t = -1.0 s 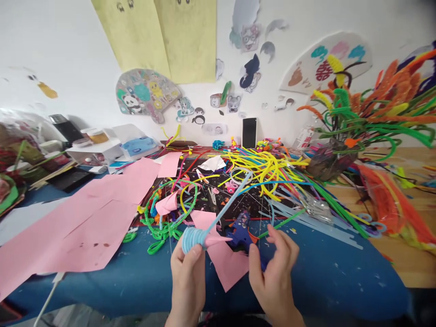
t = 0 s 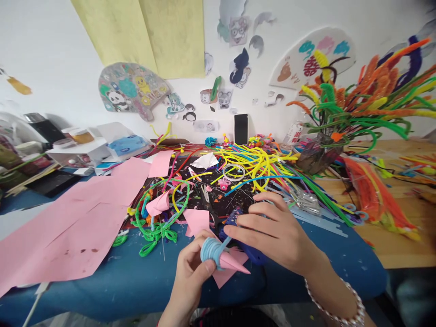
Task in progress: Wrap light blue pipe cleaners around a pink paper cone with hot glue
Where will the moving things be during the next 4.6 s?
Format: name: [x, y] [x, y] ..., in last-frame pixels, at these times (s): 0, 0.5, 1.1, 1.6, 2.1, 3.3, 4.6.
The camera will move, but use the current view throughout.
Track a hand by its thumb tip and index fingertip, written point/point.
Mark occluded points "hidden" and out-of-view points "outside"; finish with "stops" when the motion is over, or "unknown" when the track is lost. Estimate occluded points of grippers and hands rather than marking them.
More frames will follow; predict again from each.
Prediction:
pink paper cone: [226, 260] [225, 270] [208, 261] [204, 258] [210, 270] [239, 303] [211, 242]
light blue pipe cleaner: [213, 252] [212, 257] [200, 251] [198, 248] [205, 255] [220, 298] [210, 252]
left hand: [213, 259]/[220, 258] [210, 267]/[217, 265] [197, 257]/[208, 256] [194, 253]/[205, 248] [202, 264]/[198, 245] [224, 325]/[212, 296] [199, 249]/[201, 244]
right hand: [245, 232]/[226, 231] [245, 238]/[226, 236] [235, 251]/[222, 251] [226, 260]/[215, 259] [220, 267]/[212, 261] [241, 283]/[219, 268] [221, 254]/[216, 247]

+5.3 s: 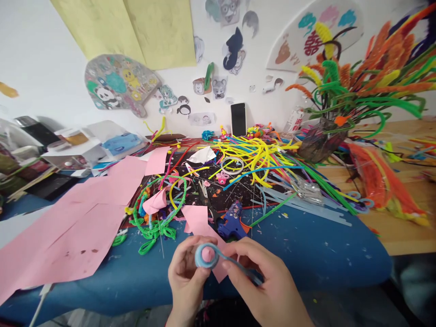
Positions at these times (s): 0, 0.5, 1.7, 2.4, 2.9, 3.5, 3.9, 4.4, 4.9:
pink paper cone: [207, 254] [208, 255] [228, 297] [228, 302] [226, 290] [238, 258] [241, 280] [239, 285] [233, 283]
light blue pipe cleaner: [203, 257] [203, 259] [219, 287] [221, 285] [218, 277] [225, 260] [227, 268] [226, 272] [219, 275]
left hand: [206, 264]/[197, 239] [213, 262]/[194, 259] [230, 303]/[225, 278] [229, 307]/[211, 273] [224, 296]/[215, 284] [224, 272]/[217, 241] [231, 287]/[237, 256] [232, 289]/[241, 261] [222, 285]/[224, 255]
right hand: [227, 261]/[219, 261] [222, 268]/[211, 258] [229, 286]/[224, 282] [235, 287]/[224, 279] [223, 303]/[218, 265] [222, 272]/[224, 251] [232, 279]/[225, 259] [234, 280]/[223, 263] [227, 278]/[216, 266]

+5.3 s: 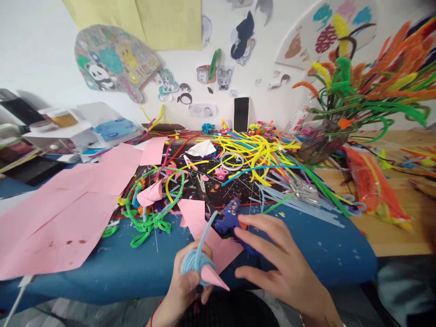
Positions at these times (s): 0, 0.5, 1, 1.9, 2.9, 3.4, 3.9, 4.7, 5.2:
pink paper cone: [206, 272] [195, 244] [193, 248] [195, 266] [195, 267] [193, 270] [190, 270] [185, 267] [183, 258]
light blue pipe cleaner: [195, 263] [184, 246] [181, 247] [184, 256] [182, 258] [180, 259] [178, 257] [177, 256] [177, 249]
blue hot glue gun: [230, 219] [232, 220] [266, 221] [243, 250] [245, 249] [245, 249] [245, 250] [243, 253] [241, 253]
left hand: [195, 274]/[208, 269] [194, 245]/[193, 242] [193, 249]/[190, 248] [189, 269]/[194, 263] [191, 272]/[190, 265] [190, 272]/[185, 264] [185, 272]/[185, 264] [180, 262]/[186, 264] [176, 254]/[187, 265]
right hand: [237, 269]/[232, 233] [235, 231]/[237, 222] [266, 231]/[250, 239] [234, 255]/[230, 251] [233, 253]/[232, 252] [233, 254]/[241, 257] [235, 254]/[240, 258] [235, 256]/[243, 263] [230, 255]/[233, 257]

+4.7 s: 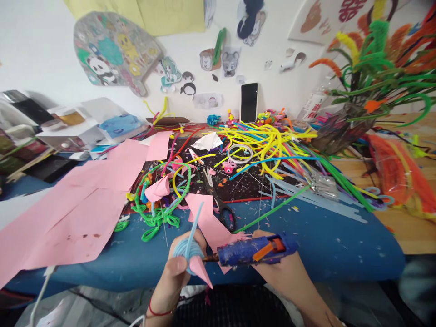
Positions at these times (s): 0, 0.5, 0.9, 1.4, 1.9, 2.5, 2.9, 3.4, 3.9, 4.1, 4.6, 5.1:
pink paper cone: [195, 263] [192, 254] [193, 250] [192, 244] [192, 243] [193, 242] [193, 243] [194, 243] [174, 238] [174, 233] [218, 276] [223, 282]
light blue pipe cleaner: [187, 253] [187, 246] [187, 243] [183, 243] [181, 248] [181, 254] [182, 257] [185, 260] [162, 242] [165, 236] [203, 262] [209, 268]
blue hot glue gun: [255, 251] [253, 250] [253, 248] [253, 245] [254, 244] [252, 245] [252, 245] [251, 246] [294, 228] [265, 212] [239, 211] [239, 211]
left hand: [189, 259]/[196, 260] [185, 251]/[196, 261] [186, 247]/[199, 256] [187, 244]/[200, 244] [193, 248]/[195, 236] [191, 250]/[185, 239] [193, 248]/[181, 243] [200, 249]/[177, 246] [170, 239]/[178, 235] [169, 233]/[179, 234] [206, 271]/[214, 262] [214, 280]/[224, 268]
right hand: [246, 253]/[255, 260] [241, 251]/[244, 253] [242, 251]/[241, 252] [241, 247]/[251, 254] [242, 245]/[251, 254] [241, 246]/[244, 253] [239, 246]/[240, 253] [239, 246]/[240, 249] [262, 226]/[261, 235] [260, 221]/[265, 204] [244, 227]/[238, 203] [227, 242]/[214, 232]

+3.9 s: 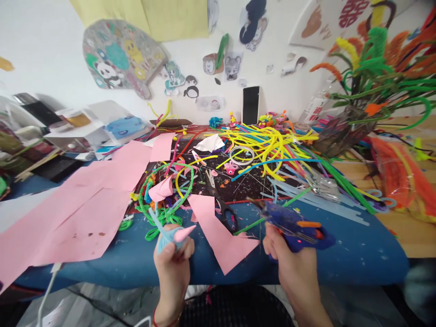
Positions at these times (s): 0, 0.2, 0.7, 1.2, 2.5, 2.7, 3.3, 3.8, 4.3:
pink paper cone: [178, 236] [179, 232] [221, 274] [226, 280] [219, 268] [215, 267] [232, 283] [237, 280] [245, 259]
light blue pipe cleaner: [167, 240] [169, 234] [207, 261] [213, 265] [208, 257] [206, 256] [223, 271] [226, 275] [237, 264]
blue hot glue gun: [296, 229] [267, 213] [241, 212] stops
left hand: [175, 237]/[181, 234] [173, 231]/[183, 233] [209, 269]/[217, 261] [218, 277]/[227, 267] [207, 270]/[218, 261] [204, 277]/[217, 261] [238, 295]/[241, 262] [239, 291]/[240, 270] [231, 272]/[252, 254]
right hand: [264, 227]/[263, 235] [263, 222]/[267, 205] [247, 227]/[241, 203] [231, 241]/[217, 231] [239, 269]/[227, 263] [227, 281]/[222, 264] [241, 283]/[236, 273] [255, 277]/[241, 267] [248, 268]/[237, 244]

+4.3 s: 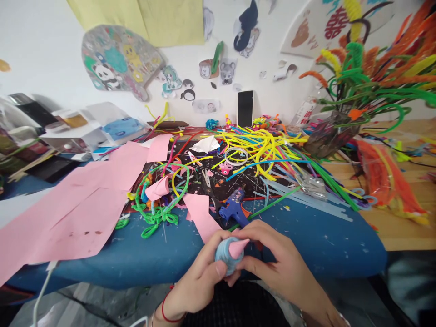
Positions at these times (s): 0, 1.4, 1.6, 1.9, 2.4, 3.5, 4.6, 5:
pink paper cone: [234, 250] [233, 262] [241, 272] [237, 274] [230, 273] [216, 269] [205, 248] [207, 246]
light blue pipe cleaner: [227, 254] [221, 260] [226, 268] [223, 268] [218, 267] [206, 264] [199, 251] [201, 250]
left hand: [221, 262]/[241, 247] [219, 266]/[229, 252] [228, 281]/[230, 256] [225, 285]/[221, 267] [209, 287]/[212, 271] [201, 280]/[201, 263] [198, 254]/[197, 246] [202, 251]/[199, 246]
right hand: [236, 257]/[227, 237] [255, 250]/[241, 254] [265, 261]/[246, 257] [264, 267]/[244, 262] [249, 253]/[232, 255] [239, 252]/[225, 253] [223, 254]/[214, 253] [225, 256]/[216, 255]

